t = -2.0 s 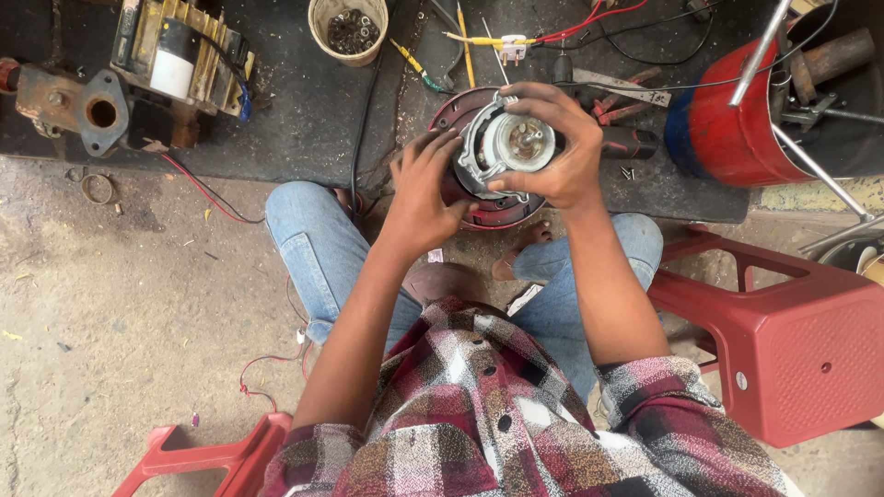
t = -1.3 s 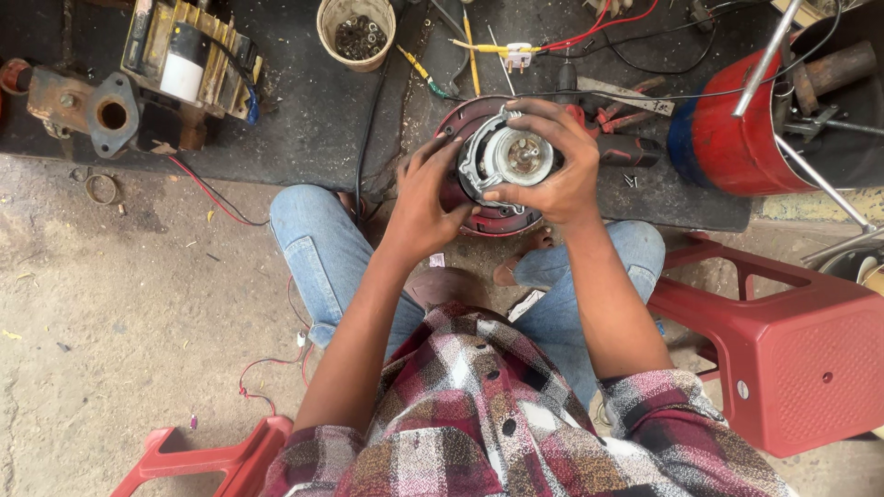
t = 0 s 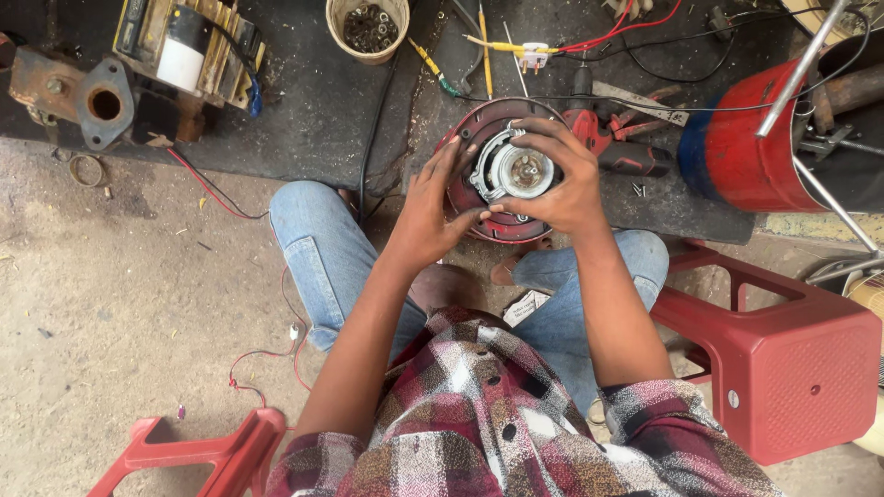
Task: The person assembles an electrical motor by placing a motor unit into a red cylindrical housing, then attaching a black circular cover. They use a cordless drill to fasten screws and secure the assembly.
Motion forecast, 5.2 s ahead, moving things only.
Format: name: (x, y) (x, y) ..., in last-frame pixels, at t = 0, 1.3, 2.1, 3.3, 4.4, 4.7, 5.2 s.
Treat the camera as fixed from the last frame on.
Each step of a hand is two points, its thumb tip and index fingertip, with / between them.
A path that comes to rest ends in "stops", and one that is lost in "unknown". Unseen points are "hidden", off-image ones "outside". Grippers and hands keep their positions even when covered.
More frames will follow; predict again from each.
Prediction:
red cylindrical housing: (504, 174) (528, 174) (529, 195) stops
black circular cover with red ring: hidden hidden hidden outside (576, 89) (444, 70) (372, 199)
left hand: (488, 218)/(453, 137) (519, 226)/(491, 128) (479, 204)/(435, 146) outside (462, 89)/(442, 23) (340, 118)/(340, 56) (331, 199)/(365, 161)
right hand: (494, 206)/(514, 142) (559, 170)/(572, 148) (548, 241)/(549, 233) (513, 261)/(524, 245) (666, 191)/(680, 109) (666, 210)/(718, 132) (592, 248)/(597, 211)

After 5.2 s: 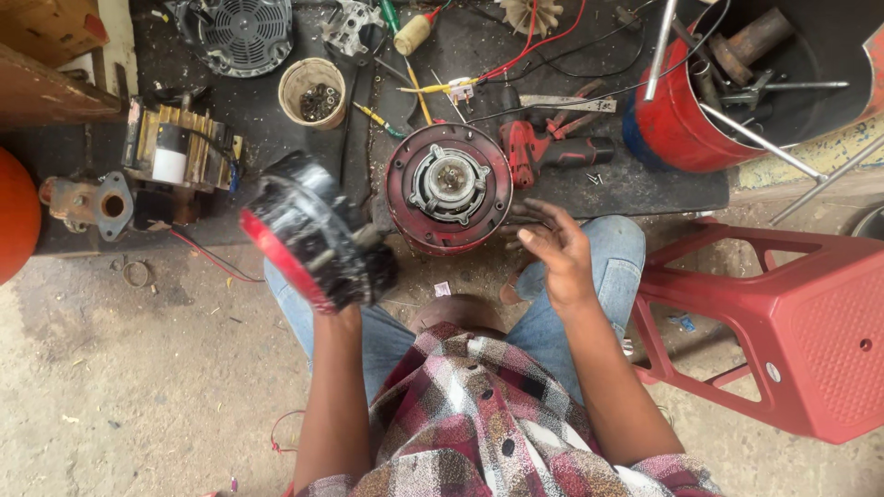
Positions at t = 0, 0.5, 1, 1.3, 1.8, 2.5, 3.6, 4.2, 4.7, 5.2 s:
black circular cover with red ring: (318, 232) (446, 213) (453, 178) (452, 174) (451, 173) (448, 181) (448, 181) (449, 182) (463, 170) (432, 161)
left hand: (279, 237)/(308, 203) (371, 211)/(370, 193) (389, 175)/(386, 163) (388, 169)/(384, 156) (389, 145)/(392, 144) (465, 154)/(458, 118) (477, 233)/(446, 122) (493, 221)/(457, 111) (486, 220)/(453, 116) (448, 215)/(427, 95)
right hand: (523, 234)/(525, 201) (500, 237)/(509, 176) (511, 159)/(512, 132) (513, 150)/(508, 132) (508, 150)/(503, 142) (493, 216)/(511, 194) (513, 253)/(529, 232) (516, 256)/(529, 238) stops

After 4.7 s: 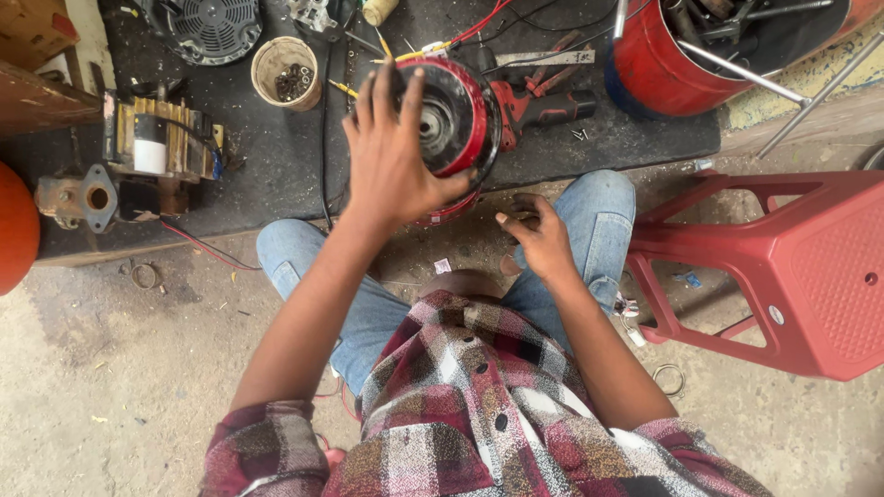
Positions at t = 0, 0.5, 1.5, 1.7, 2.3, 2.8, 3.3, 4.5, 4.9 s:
red cylindrical housing: (446, 211) (446, 211) (446, 211) (446, 211) (426, 211) (395, 201) (403, 183) (422, 205) (423, 212)
black circular cover with red ring: (431, 127) (398, 120) (424, 138) (425, 138) (423, 141) (408, 145) (395, 149) (439, 136) (414, 141)
left hand: (461, 177)/(413, 71) (422, 175)/(383, 49) (452, 195)/(416, 75) (453, 191)/(412, 73) (447, 218)/(353, 158) (432, 222)/(354, 162) (431, 223)/(359, 170) (401, 225)/(404, 215) (378, 214)/(407, 207)
right hand: (501, 217)/(514, 199) (502, 220)/(516, 203) (505, 221)/(517, 205) (502, 221)/(515, 205) (472, 167)/(498, 104) (427, 201)/(384, 90) (429, 201)/(378, 89) (480, 216)/(514, 176) (495, 185)/(469, 200)

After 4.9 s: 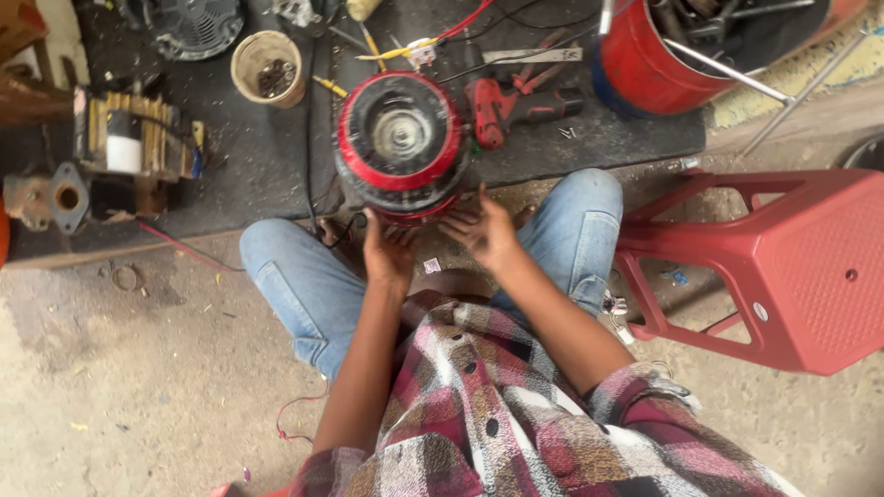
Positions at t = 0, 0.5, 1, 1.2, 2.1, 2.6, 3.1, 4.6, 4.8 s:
red cylindrical housing: (410, 211) (408, 206) (404, 183) (396, 174) (389, 175) (397, 177) (399, 175) (413, 222) (413, 238)
black circular cover with red ring: (401, 139) (359, 147) (329, 146) (311, 148) (300, 159) (315, 156) (317, 143) (380, 149) (377, 162)
left hand: (364, 214)/(394, 206) (319, 212)/(354, 215) (366, 161)/(274, 92) (348, 164)/(257, 95) (336, 186)/(243, 135) (346, 194)/(301, 161) (328, 203)/(295, 155) (417, 205)/(388, 159) (418, 217)/(371, 166)
right hand: (483, 184)/(458, 199) (435, 212)/(412, 219) (409, 219)/(400, 223) (407, 212)/(396, 211) (406, 212)/(397, 211) (419, 202)/(405, 205) (423, 198)/(407, 201) (443, 199)/(424, 202) (445, 205)/(429, 199)

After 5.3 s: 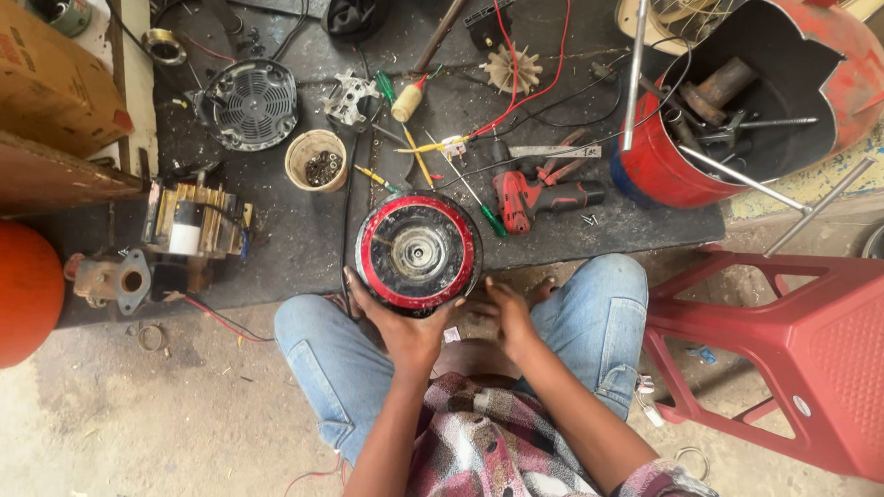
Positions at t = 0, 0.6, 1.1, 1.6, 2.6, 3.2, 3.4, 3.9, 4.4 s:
red cylindrical housing: (421, 312) (409, 324) (415, 308) (412, 239) (423, 204) stops
black circular cover with red ring: (418, 253) (411, 263) (406, 247) (426, 180) (564, 281) (581, 267) (588, 264) (584, 266) (557, 242)
left hand: (463, 299)/(345, 275) (447, 322)/(349, 277) (447, 305)/(348, 265) (453, 259)/(366, 229) (446, 235)/(377, 187) (434, 233)/(370, 188) (433, 233)/(370, 189) (445, 269)/(383, 230) (447, 313)/(404, 277)
right hand: (491, 280)/(482, 286) (425, 326)/(451, 217) (419, 298)/(426, 240) (437, 249)/(470, 198) (628, 296)/(597, 272) (631, 282)/(597, 262) (639, 281)/(604, 259) (642, 284)/(606, 260) (625, 261)/(591, 233)

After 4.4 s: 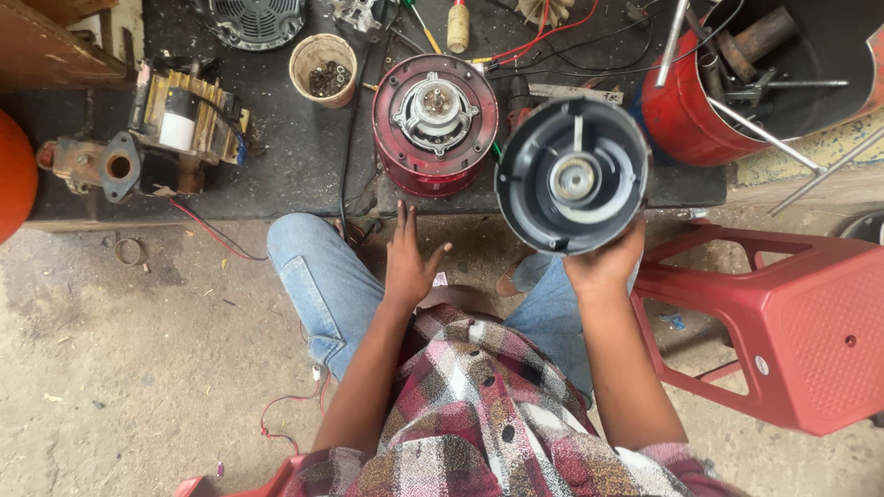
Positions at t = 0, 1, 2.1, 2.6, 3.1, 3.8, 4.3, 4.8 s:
red cylindrical housing: (435, 130) (435, 130) (427, 174) (429, 175) (427, 176) (424, 178) (432, 178) (440, 177)
black circular cover with red ring: (573, 177) (471, 75) (430, 97) stops
left hand: (447, 245)/(408, 203) (375, 126)/(363, 100) (404, 185)/(386, 153) (405, 186)/(386, 154) (404, 184)/(385, 152) (407, 184)/(383, 152) (413, 181)/(379, 148) (426, 177)/(385, 147)
right hand: (639, 200)/(609, 170) (492, 106)/(513, 83) (427, 142)/(456, 100) (425, 148)/(452, 106) (421, 149)/(448, 106) (419, 154)/(446, 109) (471, 135)/(459, 96) (475, 135)/(466, 103)

